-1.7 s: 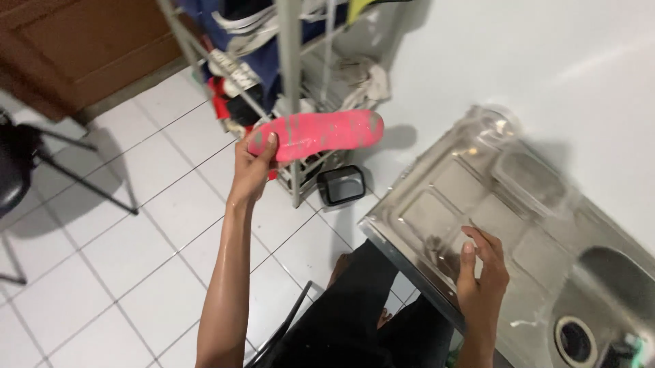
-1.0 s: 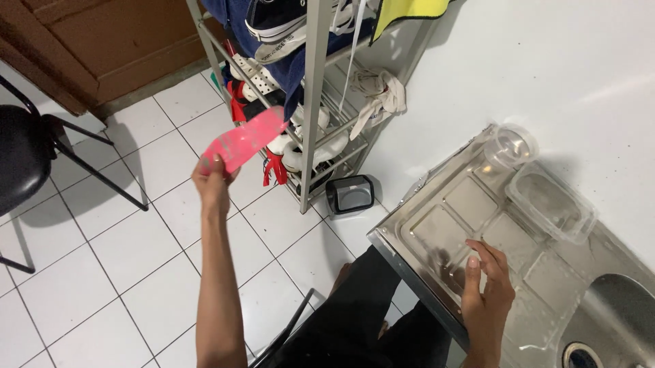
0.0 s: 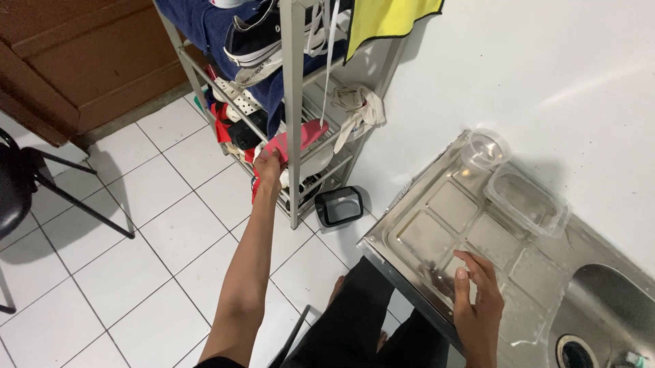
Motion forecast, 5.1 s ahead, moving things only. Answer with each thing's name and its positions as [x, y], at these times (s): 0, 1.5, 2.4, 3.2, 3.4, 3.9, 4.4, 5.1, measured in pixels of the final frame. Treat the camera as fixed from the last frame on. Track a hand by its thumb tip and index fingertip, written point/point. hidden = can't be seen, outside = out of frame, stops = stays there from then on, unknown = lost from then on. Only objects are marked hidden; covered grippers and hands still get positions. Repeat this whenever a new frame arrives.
pink shoe insole: [296, 140] [295, 142] [606, 270] stops
white shoelace: hidden hidden hidden hidden hidden outside outside [591, 363]
left hand: [275, 147]/[276, 150] [277, 158]/[277, 159] [275, 170]/[261, 169] [438, 194]/[440, 195] [491, 230]/[494, 234] [606, 333]/[598, 331] [574, 346]/[565, 345] [548, 340]/[538, 337]
right hand: [461, 269]/[454, 254] [459, 272]/[450, 258] [461, 276]/[450, 261] [560, 330]/[568, 310] [586, 354]/[598, 333] outside [578, 350]/[579, 347] [563, 344]/[563, 349]

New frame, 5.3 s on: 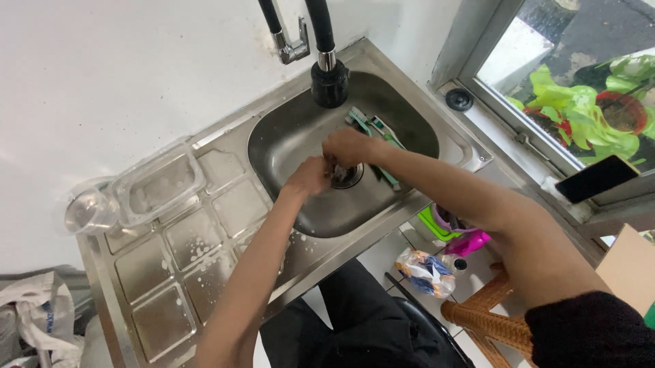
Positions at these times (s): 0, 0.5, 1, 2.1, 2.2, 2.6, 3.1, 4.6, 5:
white shoelace: [339, 172] [318, 140] [328, 143] [327, 133] [325, 129] [325, 125] [338, 122] [346, 120] [345, 125]
chrome faucet lever: [303, 34] [303, 34] [297, 27] [302, 53] stops
left hand: [329, 177]/[329, 176] [326, 141]/[336, 125] [332, 143]/[345, 131] [316, 129]/[315, 135] [327, 123]/[330, 123] [318, 104]/[330, 102] [326, 106]/[333, 113] [343, 111]/[354, 98] [315, 103]/[337, 120]
right hand: [337, 158]/[340, 157] [323, 144]/[313, 138] [287, 27]/[295, 12] [333, 120]/[330, 115] [326, 119]/[317, 114] [335, 117]/[323, 109] [346, 99]/[343, 97] [376, 121]/[380, 124] [367, 141]/[368, 134]

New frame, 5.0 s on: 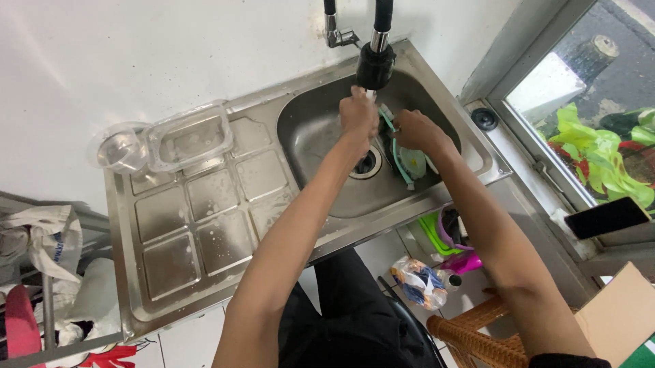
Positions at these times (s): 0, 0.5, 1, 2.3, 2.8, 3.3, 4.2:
white shoelace: [380, 111] [379, 116] [377, 122] [372, 134] [328, 147] [244, 160] [220, 200]
mint green scrub brush: [411, 160] [411, 160] [411, 160] [410, 145] [358, 145] [275, 169] [164, 128]
chrome faucet lever: [351, 39] [351, 39] [352, 35] [350, 17] stops
left hand: [354, 87]/[373, 106] [366, 88]/[378, 117] [379, 115]/[382, 122] [373, 123]/[377, 119] [330, 139]/[335, 132] [239, 162]/[241, 148] [226, 200]/[223, 189]
right hand: [393, 136]/[395, 130] [392, 121]/[395, 125] [366, 55]/[361, 26] [413, 137]/[417, 134] [369, 139]/[363, 115] [288, 159]/[274, 157] [166, 121]/[157, 107]

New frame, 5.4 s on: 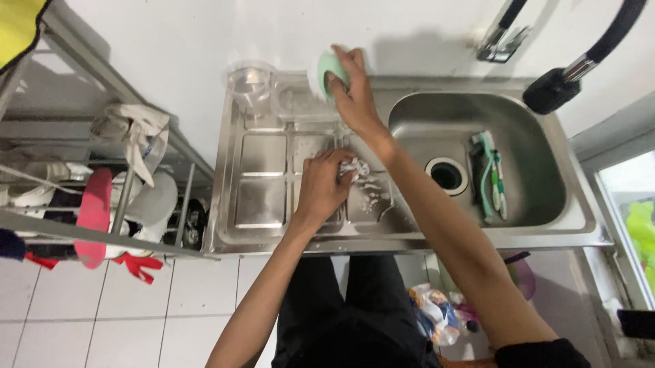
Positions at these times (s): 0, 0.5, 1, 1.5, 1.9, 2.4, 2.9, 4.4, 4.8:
white shoelace: [354, 168] [346, 171] [358, 171] [353, 183] [340, 185] [347, 183] [354, 181] [347, 181] [360, 195]
mint green scrub brush: [327, 75] [347, 119] [388, 147] [364, 165] [349, 168] [353, 176] [373, 147] hidden hidden
left hand: [352, 173]/[356, 158] [342, 182]/[337, 161] [348, 170]/[357, 155] [350, 198]/[352, 189] [344, 209]/[351, 204] [338, 211]/[349, 197] [340, 204]/[354, 192] [344, 202]/[357, 199] [349, 203]/[356, 202]
right hand: [330, 75]/[329, 45] [340, 118]/[335, 100] [386, 127]/[384, 126] [351, 165]/[361, 152] [338, 174]/[341, 158] [349, 185]/[340, 169] [366, 151]/[368, 136] [362, 178]/[366, 177] [376, 154]/[386, 143]

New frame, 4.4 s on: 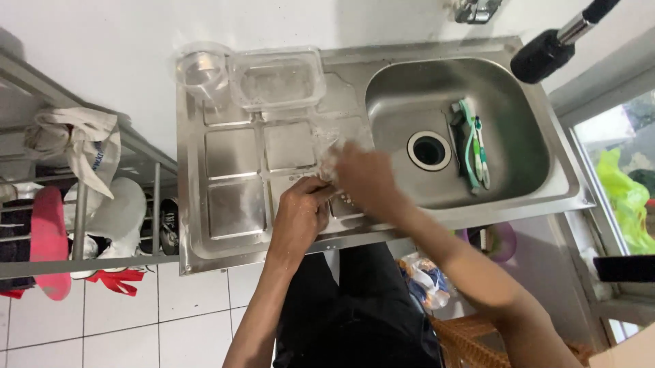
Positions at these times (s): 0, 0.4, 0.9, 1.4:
white shoelace: [327, 174] [343, 187] [344, 178] [348, 169]
left hand: [326, 197]/[341, 192] [332, 198]/[340, 196] [350, 150]/[351, 138] [350, 130]/[369, 113]
right hand: [343, 166]/[347, 164] [356, 141]/[365, 127] [395, 129]/[394, 111] [392, 134]/[393, 113]

